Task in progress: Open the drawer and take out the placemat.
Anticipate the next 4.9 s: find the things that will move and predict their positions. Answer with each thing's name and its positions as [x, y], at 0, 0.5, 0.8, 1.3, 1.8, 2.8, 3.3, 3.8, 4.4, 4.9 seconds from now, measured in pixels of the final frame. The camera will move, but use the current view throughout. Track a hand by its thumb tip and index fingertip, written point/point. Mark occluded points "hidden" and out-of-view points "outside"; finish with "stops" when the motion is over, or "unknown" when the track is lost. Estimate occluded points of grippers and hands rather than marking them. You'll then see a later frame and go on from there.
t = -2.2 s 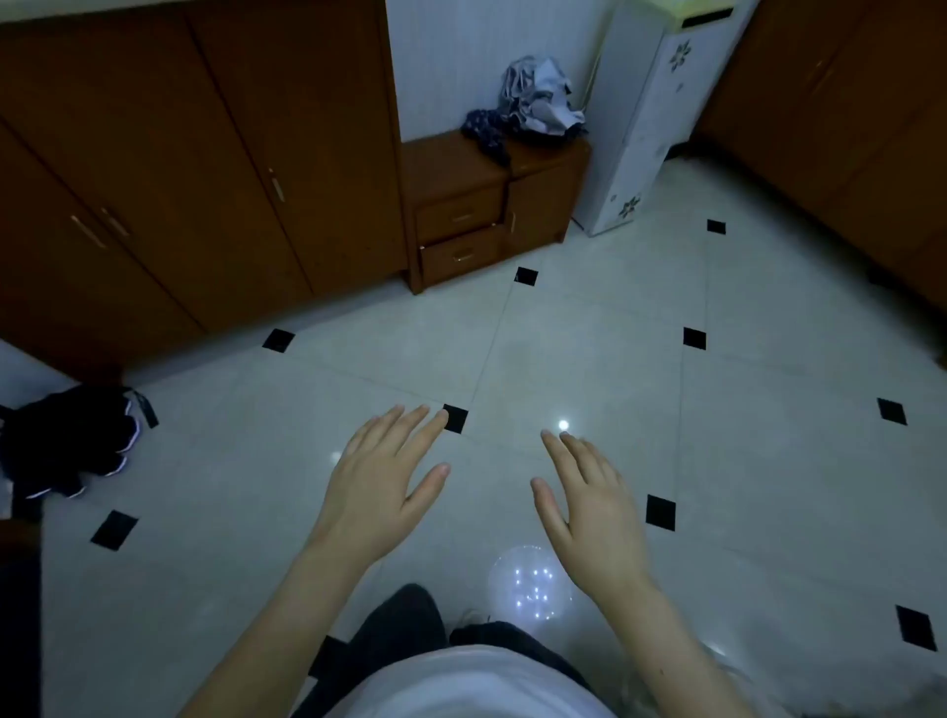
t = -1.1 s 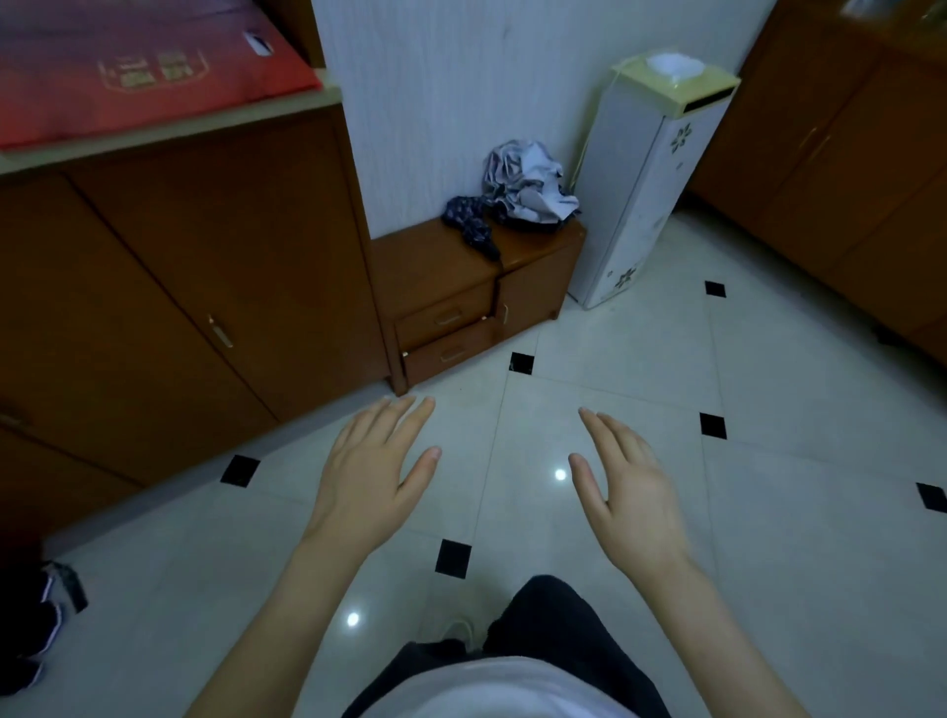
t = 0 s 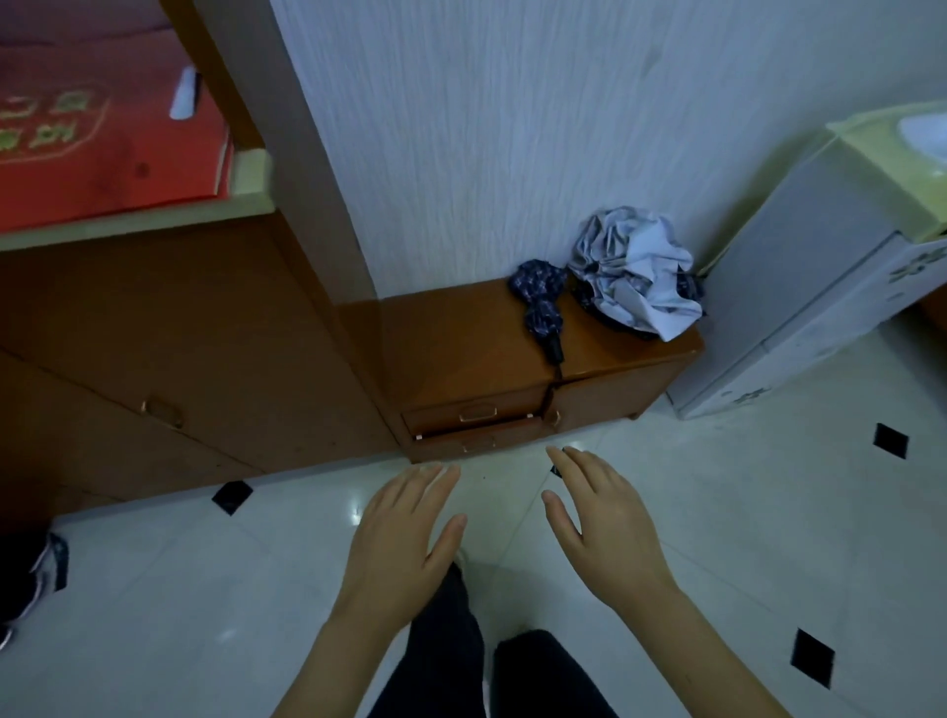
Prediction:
wooden drawer with white interior: [473, 410] [473, 410] [473, 410] [473, 413] [475, 424] [479, 443] [484, 459] [487, 474] stops
left hand: [459, 512]/[456, 472] [469, 411]/[466, 388] [488, 418]/[486, 406] [494, 417]/[490, 411] [493, 462]/[494, 458] [505, 451]/[497, 441] [512, 484]/[504, 476] [517, 513]/[510, 502] [516, 515]/[508, 506] [511, 505]/[507, 501]
right hand: [548, 489]/[551, 450] [485, 392]/[485, 366] [478, 392]/[473, 370] [480, 394]/[472, 374] [480, 395]/[473, 374] [481, 395]/[472, 374] [481, 395]/[472, 374] [480, 396]/[473, 375] [481, 396]/[473, 375] [482, 437]/[470, 418]

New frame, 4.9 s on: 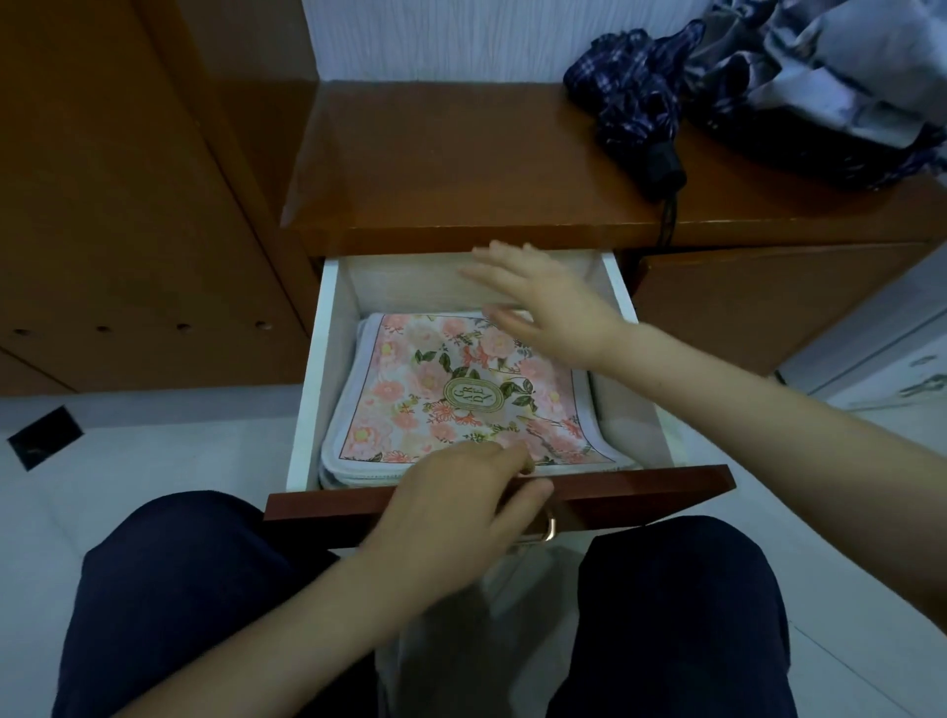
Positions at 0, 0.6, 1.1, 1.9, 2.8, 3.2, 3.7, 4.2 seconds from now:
left hand: [553, 469]/[536, 465] [456, 475]/[480, 430] [465, 426]/[443, 442] [467, 423]/[444, 446] [454, 466]/[445, 455] [452, 457]/[447, 456] stops
right hand: [489, 308]/[465, 262] [491, 472]/[467, 428] [475, 447]/[491, 457] [470, 472]/[485, 454] [472, 443]/[491, 451] [469, 481]/[466, 453] stops

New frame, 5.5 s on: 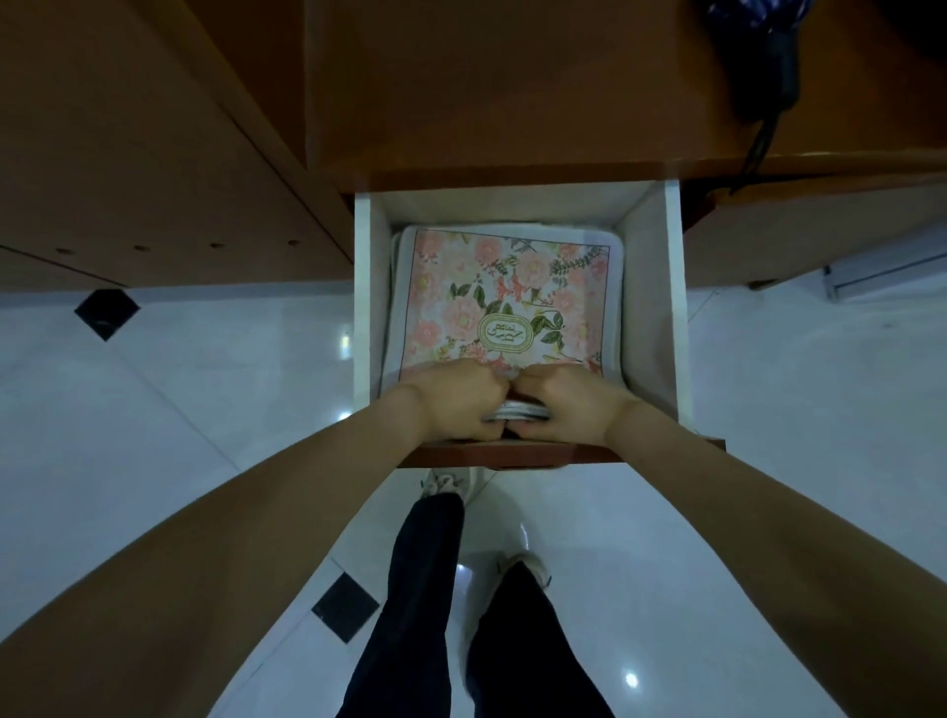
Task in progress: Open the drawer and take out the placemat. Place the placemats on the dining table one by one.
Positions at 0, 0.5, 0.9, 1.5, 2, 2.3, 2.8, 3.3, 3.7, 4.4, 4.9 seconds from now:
stack of floral placemats: [506, 329] [510, 318] [518, 299] [519, 293] [519, 308] [513, 364] outside hidden hidden hidden hidden
pink floral placemat: [506, 329] [510, 318] [518, 299] [519, 289] [520, 295] [512, 355] outside hidden hidden hidden hidden
left hand: [501, 422]/[489, 406] [493, 352]/[494, 326] [435, 320]/[413, 277] [443, 323]/[436, 268] [398, 310]/[408, 248] [415, 383]/[421, 303] outside/[479, 435] unknown
right hand: [514, 427]/[518, 403] [530, 404]/[511, 360] [548, 395]/[536, 334] [582, 330]/[571, 313] [623, 338]/[614, 320] [603, 418]/[594, 345] outside unknown

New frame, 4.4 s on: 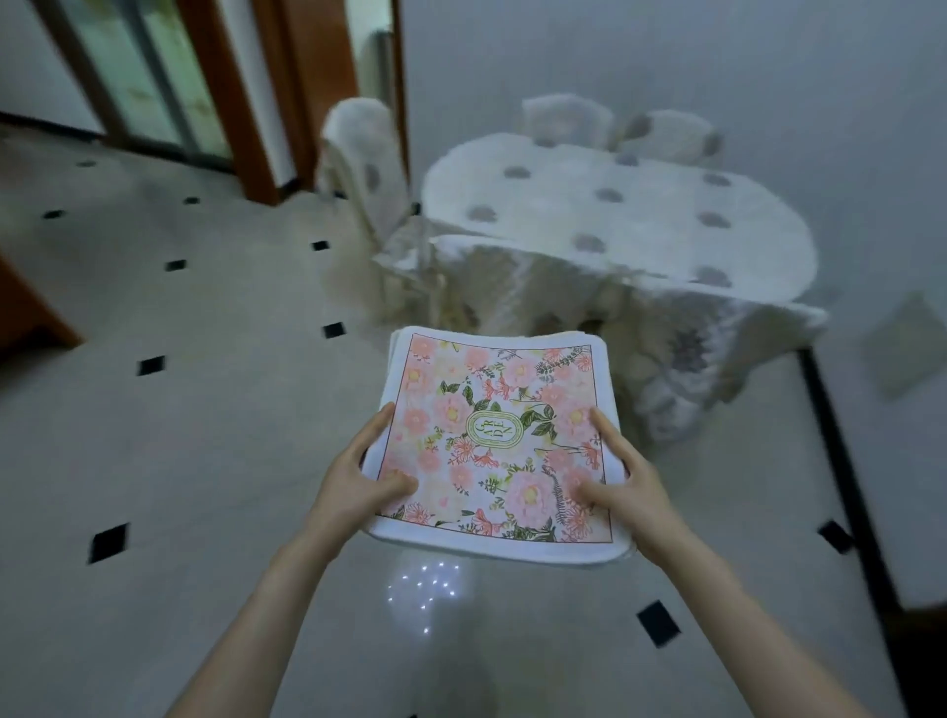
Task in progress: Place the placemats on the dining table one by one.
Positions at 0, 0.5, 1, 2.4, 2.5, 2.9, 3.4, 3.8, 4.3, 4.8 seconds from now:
stack of floral placemats: [496, 437] [733, 355] [853, 282] [867, 185] [863, 183] [854, 174] [792, 182] [768, 197] [757, 209] [760, 206]
pink floral placemat: [496, 431] [735, 352] [855, 281] [868, 183] [863, 181] [855, 171] [794, 179] [769, 195] [757, 208] [761, 204]
left hand: [414, 480]/[397, 405] [658, 363]/[660, 309] [778, 277]/[794, 240] [836, 197]/[822, 176] [836, 195]/[820, 175] [849, 191]/[827, 175] [803, 201]/[782, 191] [788, 218]/[767, 215] [784, 232]/[763, 232] [783, 223]/[757, 218]
right hand: [576, 488]/[589, 410] [789, 423]/[826, 367] [887, 342]/[946, 307] [906, 203]/[908, 175] [901, 199]/[900, 174] [886, 179]/[870, 157] [813, 179]/[791, 161] [784, 189]/[762, 175] [780, 199]/[751, 192] [784, 193]/[747, 192]

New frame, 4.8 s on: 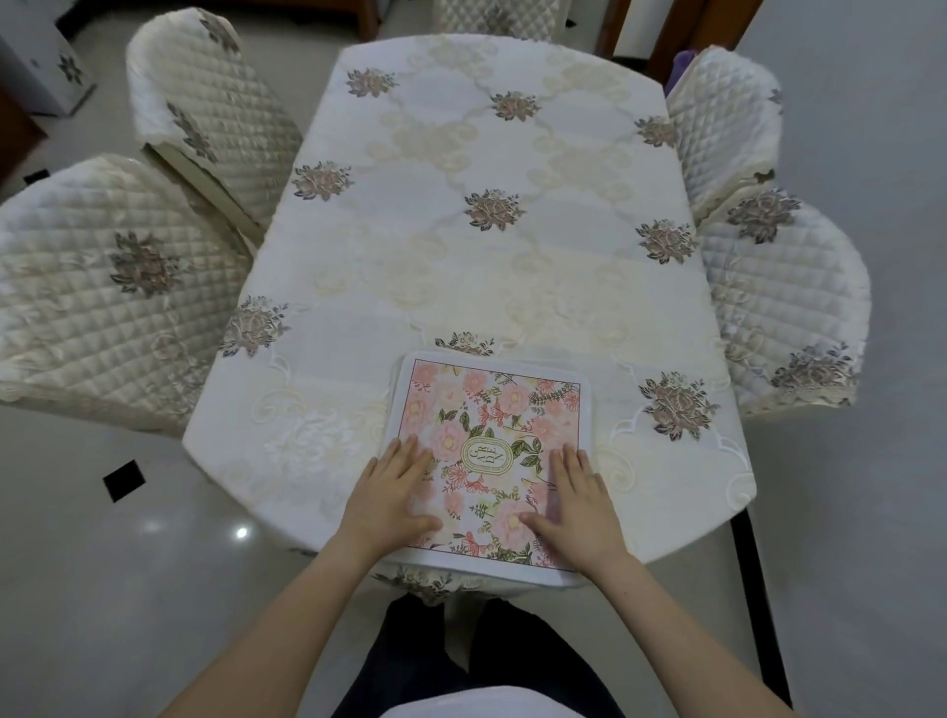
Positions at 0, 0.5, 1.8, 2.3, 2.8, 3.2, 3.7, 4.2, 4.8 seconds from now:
pink floral placemat: [487, 456] [488, 457] [490, 462] [384, 463] [39, 614] outside outside outside outside
left hand: [442, 516]/[427, 440] [430, 499]/[406, 435] [395, 464]/[406, 429] [275, 525]/[264, 478] outside outside outside outside outside
right hand: [523, 507]/[559, 444] [544, 497]/[569, 450] [583, 487]/[582, 438] [494, 445]/[476, 392] [180, 524]/[146, 477] outside outside outside outside

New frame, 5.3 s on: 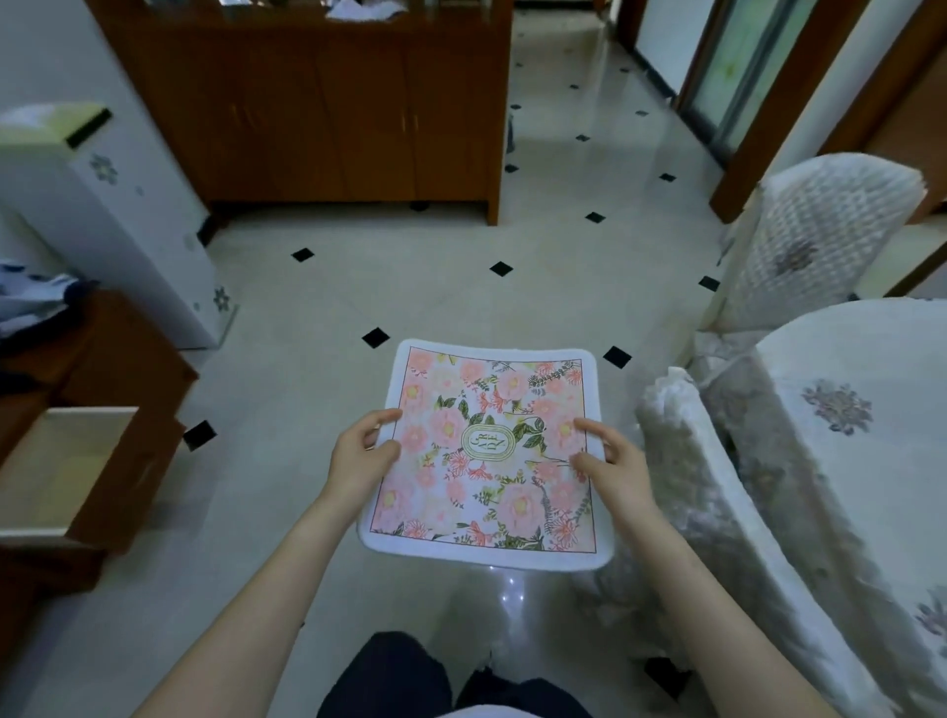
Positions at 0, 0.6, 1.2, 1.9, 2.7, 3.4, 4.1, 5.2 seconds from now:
pink floral placemat: [487, 446] [560, 276] [694, 244] [822, 245] [943, 295] outside [945, 345] [945, 345]
left hand: [392, 451]/[401, 416] [499, 252]/[514, 237] [647, 212]/[667, 202] [787, 210]/[810, 207] [902, 259]/[922, 259] [905, 301]/[921, 303] outside [923, 335]/[946, 329]
right hand: [577, 462]/[573, 426] [615, 305]/[624, 282] [733, 276]/[750, 259] [850, 272]/[874, 263] outside outside outside [934, 321]/outside

